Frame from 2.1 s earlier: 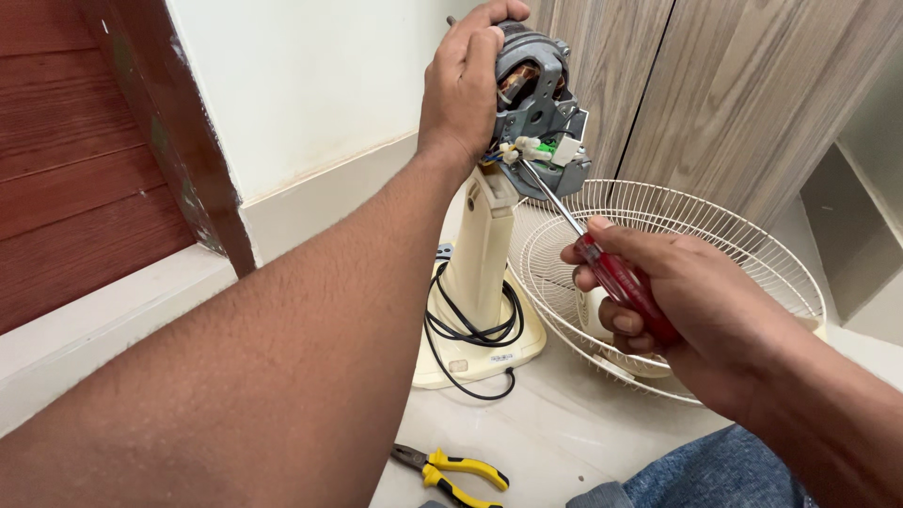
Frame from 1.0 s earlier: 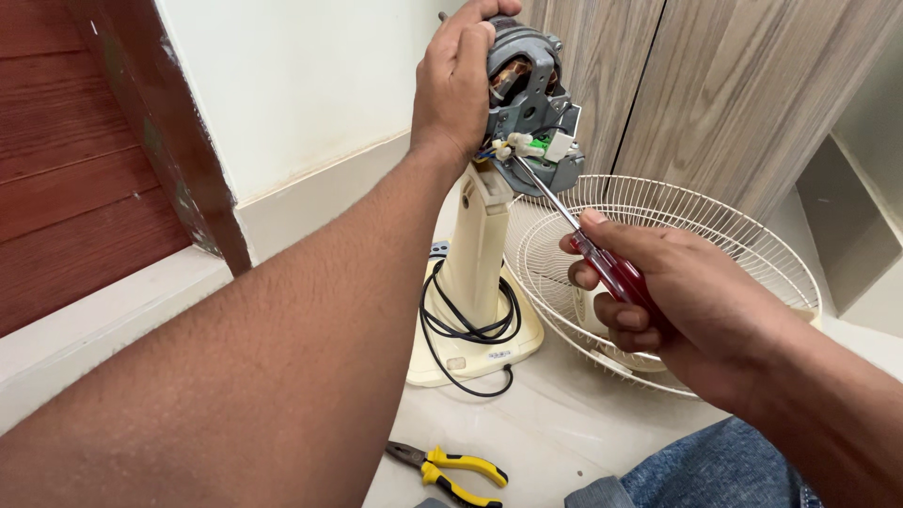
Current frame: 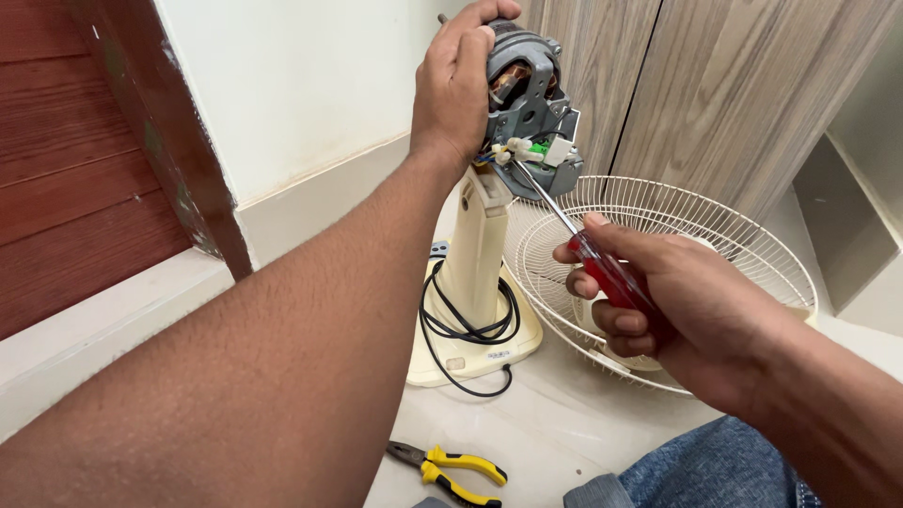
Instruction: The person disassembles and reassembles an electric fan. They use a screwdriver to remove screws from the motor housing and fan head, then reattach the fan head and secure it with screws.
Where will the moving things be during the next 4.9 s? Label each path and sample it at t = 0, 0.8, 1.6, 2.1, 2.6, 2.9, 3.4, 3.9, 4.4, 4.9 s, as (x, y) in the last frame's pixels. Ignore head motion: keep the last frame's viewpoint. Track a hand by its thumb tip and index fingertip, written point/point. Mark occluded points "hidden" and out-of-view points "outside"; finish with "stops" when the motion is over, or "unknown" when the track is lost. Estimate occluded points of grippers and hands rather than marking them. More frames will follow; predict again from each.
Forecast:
right hand: (595, 217)/(573, 259) (591, 238)/(577, 263) (598, 217)/(558, 266) (605, 221)/(566, 259) (600, 228)/(568, 263) (599, 230)/(579, 266) (607, 227)/(562, 273) (602, 220)/(560, 266) (608, 231)/(581, 259) (590, 235)/(590, 277)

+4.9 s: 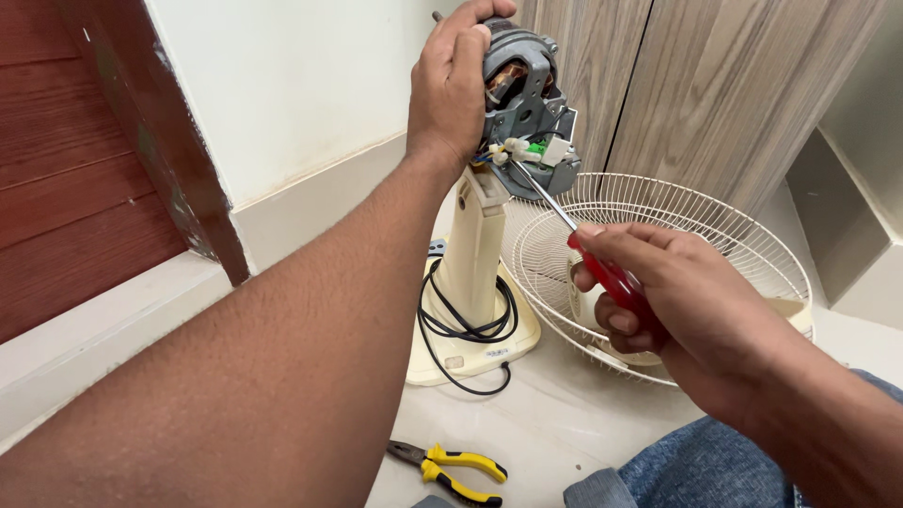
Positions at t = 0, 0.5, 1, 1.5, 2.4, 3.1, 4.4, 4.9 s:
red-handled screwdriver: (591, 253) (592, 251) (589, 254) (594, 255) (590, 251) (588, 255) (577, 252) (567, 249)
right hand: (587, 234)/(587, 275) (587, 227)/(579, 270) (582, 236)/(589, 271) (579, 232)/(587, 264) (602, 224)/(576, 260) (598, 229)/(570, 272) (574, 217)/(553, 262) (572, 202)/(554, 255)

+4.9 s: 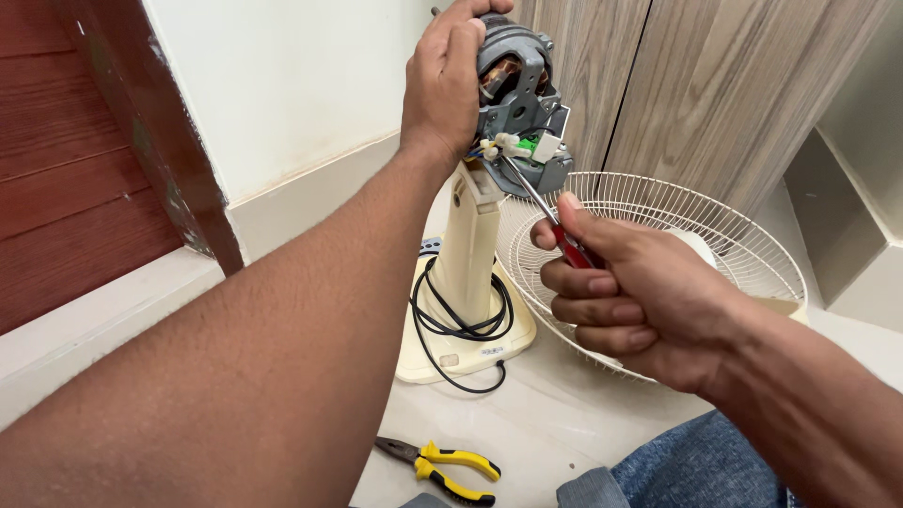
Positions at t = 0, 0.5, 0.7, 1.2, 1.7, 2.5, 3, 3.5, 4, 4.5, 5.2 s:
red-handled screwdriver: (566, 243) (573, 228) (573, 231) (558, 240) (573, 235) (575, 252) (580, 263) (589, 314) (588, 326) (527, 331) (500, 379)
grey metal fan motor: (515, 100) (516, 95) (515, 94) (514, 93) (515, 98) (526, 108) (529, 113) (528, 103) (499, 84) (488, 84) hidden
left hand: (469, 24)/(501, 8) (470, 21)/(498, 11) (469, 23)/(493, 17) (466, 23)/(497, 9) (468, 23)/(500, 2) (480, 30)/(511, 2) (483, 27)/outside (484, 25)/outside (461, 12)/outside (325, 209)/(313, 164) (335, 343)/(331, 364)
right hand: (571, 195)/(553, 248) (565, 196)/(555, 254) (572, 179)/(560, 239) (559, 193)/(541, 247) (538, 208)/(542, 254) (538, 232)/(546, 252) (578, 224)/(578, 274) (593, 266)/(582, 314) (577, 277)/(576, 324) (501, 319)/(514, 353) (476, 376)/(503, 407)

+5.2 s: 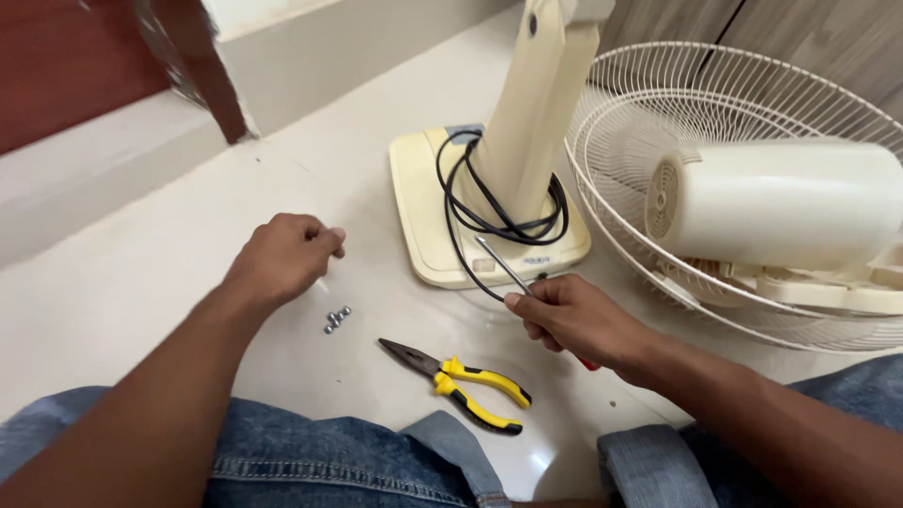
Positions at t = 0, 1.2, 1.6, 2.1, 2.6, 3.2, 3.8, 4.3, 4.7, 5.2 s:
small silver screw: hidden hidden hidden (454, 255) (458, 260) (456, 266) (458, 280) (455, 269) stops
left hand: (341, 236)/(334, 261) (367, 263)/(361, 270) (429, 249)/(423, 248) (442, 247)/(450, 262) (453, 251)/(456, 265) (451, 257)/(456, 272) (456, 266)/(452, 284) (447, 259)/(451, 270) (450, 266)/(457, 260) (453, 262)/(458, 266)
right hand: (509, 296)/(536, 335) (497, 297)/(528, 334) (506, 279)/(514, 329) (513, 278)/(531, 318) (513, 280)/(529, 322) (506, 284)/(529, 313) (520, 288)/(535, 284) (516, 290)/(534, 286) stops

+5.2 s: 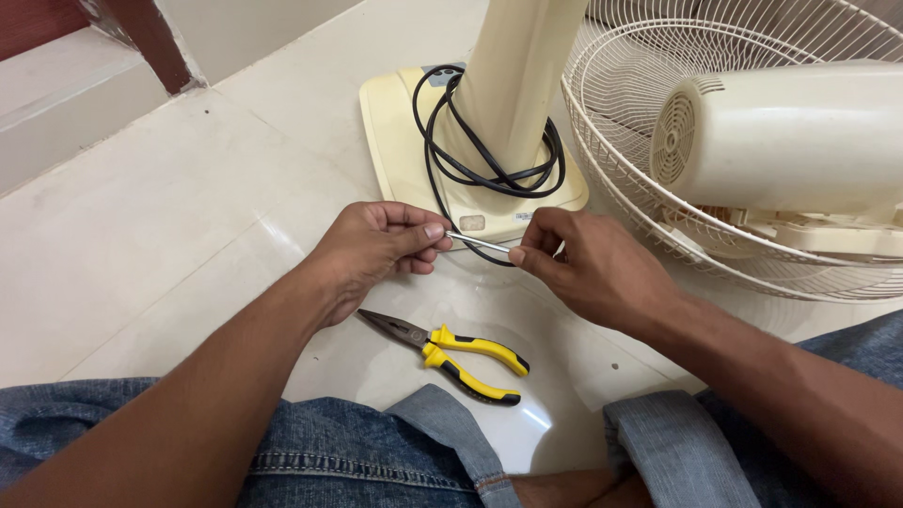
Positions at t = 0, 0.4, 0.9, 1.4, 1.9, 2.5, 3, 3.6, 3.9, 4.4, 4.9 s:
red-handled screwdriver: (531, 255) (524, 266) (529, 270) (529, 268) (530, 264) (536, 267) (539, 265) (578, 254) (623, 220) (663, 174) (617, 218)
small silver screw: (447, 233) (447, 235) (455, 236) (458, 235) (458, 223) (462, 238) (457, 252) (469, 282) (514, 279) (545, 274) hidden
left hand: (438, 226)/(445, 231) (441, 225)/(445, 234) (448, 228)/(449, 238) (452, 228)/(450, 244) (444, 231)/(447, 242) (425, 225)/(430, 236) (424, 232)/(427, 241) (427, 238)/(430, 247) (437, 246)/(436, 254) (455, 268)/(456, 261) (440, 250)/(438, 237)
right hand: (511, 254)/(534, 258) (509, 271)/(516, 267) (503, 255)/(531, 291) (503, 264)/(528, 274) (510, 255)/(523, 274) (510, 255)/(531, 287) (522, 265)/(535, 270) (543, 266)/(537, 261) (576, 248)/(584, 235) (616, 221)/(623, 208) (563, 231)/(595, 233)

